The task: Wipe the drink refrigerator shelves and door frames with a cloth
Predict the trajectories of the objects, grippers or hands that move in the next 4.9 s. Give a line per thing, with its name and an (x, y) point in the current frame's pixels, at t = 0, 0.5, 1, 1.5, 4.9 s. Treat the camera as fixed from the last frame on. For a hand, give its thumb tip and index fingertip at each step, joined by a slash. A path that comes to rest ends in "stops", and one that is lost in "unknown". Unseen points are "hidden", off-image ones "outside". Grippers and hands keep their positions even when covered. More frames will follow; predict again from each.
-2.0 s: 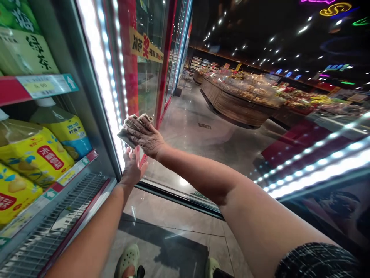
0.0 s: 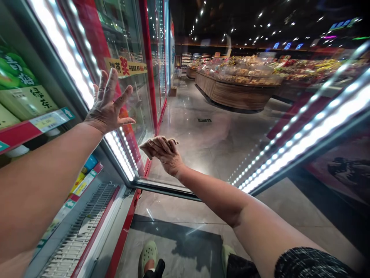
beige cleaning cloth: (157, 146) (172, 154) (180, 151) (189, 139) (223, 135)
left hand: (133, 125)/(131, 89) (135, 125)/(133, 90) (137, 123)/(135, 87) (145, 120)/(136, 83) unknown
right hand: (160, 158)/(148, 150) (174, 161)/(162, 153) (180, 160)/(170, 152) (183, 152)/(179, 140) (210, 138)/(218, 128)

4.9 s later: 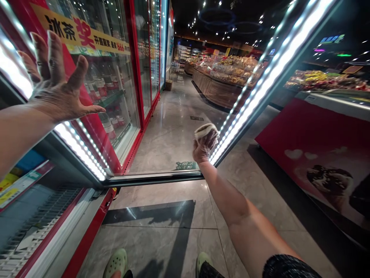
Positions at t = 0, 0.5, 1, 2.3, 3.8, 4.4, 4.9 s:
beige cleaning cloth: (206, 135) (218, 125) (194, 125) (168, 138) (127, 124) (92, 130) (79, 121)
glass refrigerator door with LED strips: hidden hidden hidden (158, 87) (158, 84) (167, 81) (173, 77)
right hand: (193, 138)/(202, 127) (201, 134)/(213, 124) (187, 133)/(192, 122) (164, 147)/(157, 137) (123, 138)/(111, 126) (99, 138)/(80, 135) (81, 129)/(67, 129)

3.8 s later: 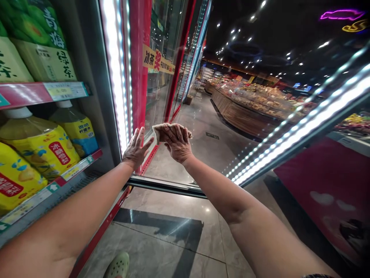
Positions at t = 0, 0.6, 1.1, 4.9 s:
beige cleaning cloth: (171, 133) (143, 132) (138, 123) (173, 103)
glass refrigerator door with LED strips: (205, 104) (212, 103) (220, 101) (227, 10)
left hand: (147, 150)/(154, 137) (149, 160)/(152, 146) (150, 163)/(151, 146) (138, 41)/(129, 57)
right hand: (164, 144)/(158, 132) (147, 140)/(134, 134) (139, 130)/(128, 128) (179, 113)/(161, 101)

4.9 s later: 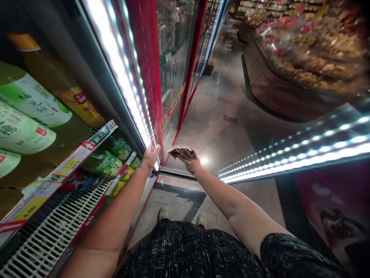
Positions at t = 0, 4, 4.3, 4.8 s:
beige cleaning cloth: (181, 153) (214, 166) (209, 166) (203, 167)
glass refrigerator door with LED strips: (217, 97) hidden (198, 137) (193, 139)
right hand: (184, 159)/(174, 153) (213, 166)/(210, 165) (209, 165)/(205, 165) (200, 166)/(198, 166)

